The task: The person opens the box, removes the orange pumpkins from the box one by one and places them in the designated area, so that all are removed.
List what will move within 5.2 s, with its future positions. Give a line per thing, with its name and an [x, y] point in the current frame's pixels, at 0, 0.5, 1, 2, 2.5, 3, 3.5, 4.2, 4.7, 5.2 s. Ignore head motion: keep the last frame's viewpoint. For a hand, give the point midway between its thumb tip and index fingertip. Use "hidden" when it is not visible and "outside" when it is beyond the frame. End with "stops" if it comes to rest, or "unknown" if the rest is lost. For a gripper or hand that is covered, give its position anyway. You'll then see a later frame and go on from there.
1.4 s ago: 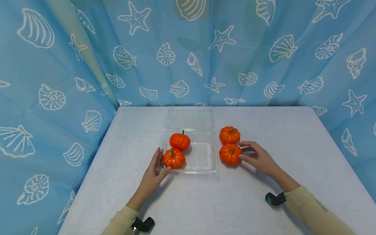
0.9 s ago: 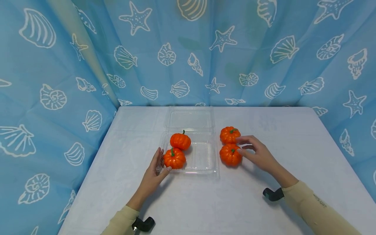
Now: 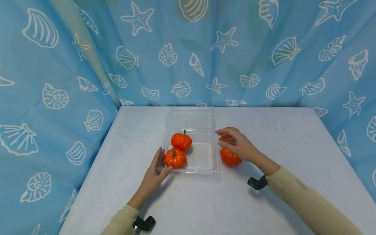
small orange pumpkin: [182, 141] [182, 141] [182, 141] [182, 141] [181, 142] [182, 142] [183, 141] [192, 139] [202, 137] [212, 136]
right hand: [219, 137] [208, 135] [200, 133] [186, 135] [184, 137] [185, 138] [187, 138] [194, 137] [205, 137] [216, 136]

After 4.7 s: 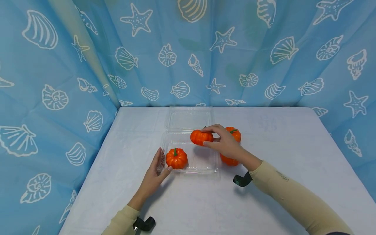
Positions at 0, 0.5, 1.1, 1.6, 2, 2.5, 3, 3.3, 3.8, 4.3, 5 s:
small orange pumpkin: [201, 137] [212, 135] [234, 131] [247, 131] [254, 132] [252, 135] stops
right hand: [204, 136] [216, 136] [237, 132] [249, 131] [255, 132] [254, 136] [253, 139] [253, 139] [254, 140] [252, 139] [239, 137]

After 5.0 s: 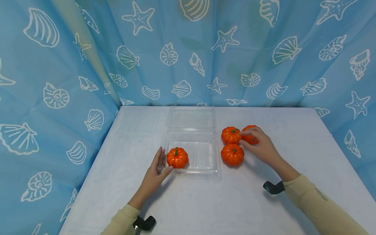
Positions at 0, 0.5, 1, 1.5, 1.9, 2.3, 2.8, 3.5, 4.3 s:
small orange pumpkin: [177, 158] [177, 158] [177, 158] [177, 158] [177, 158] [177, 158] [178, 158] [180, 157] [189, 153]
right hand: [240, 137] [226, 137] [211, 137] [197, 138] [188, 138] [181, 147] [180, 155] [182, 157] [191, 152]

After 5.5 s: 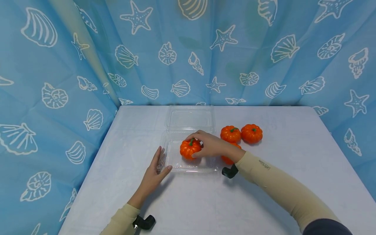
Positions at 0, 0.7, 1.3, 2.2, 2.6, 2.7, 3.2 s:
small orange pumpkin: [191, 149] [206, 142] [221, 139] [250, 143] [255, 147] [256, 148] [254, 151]
right hand: [192, 148] [206, 140] [221, 138] [249, 140] [254, 145] [255, 146] [253, 149]

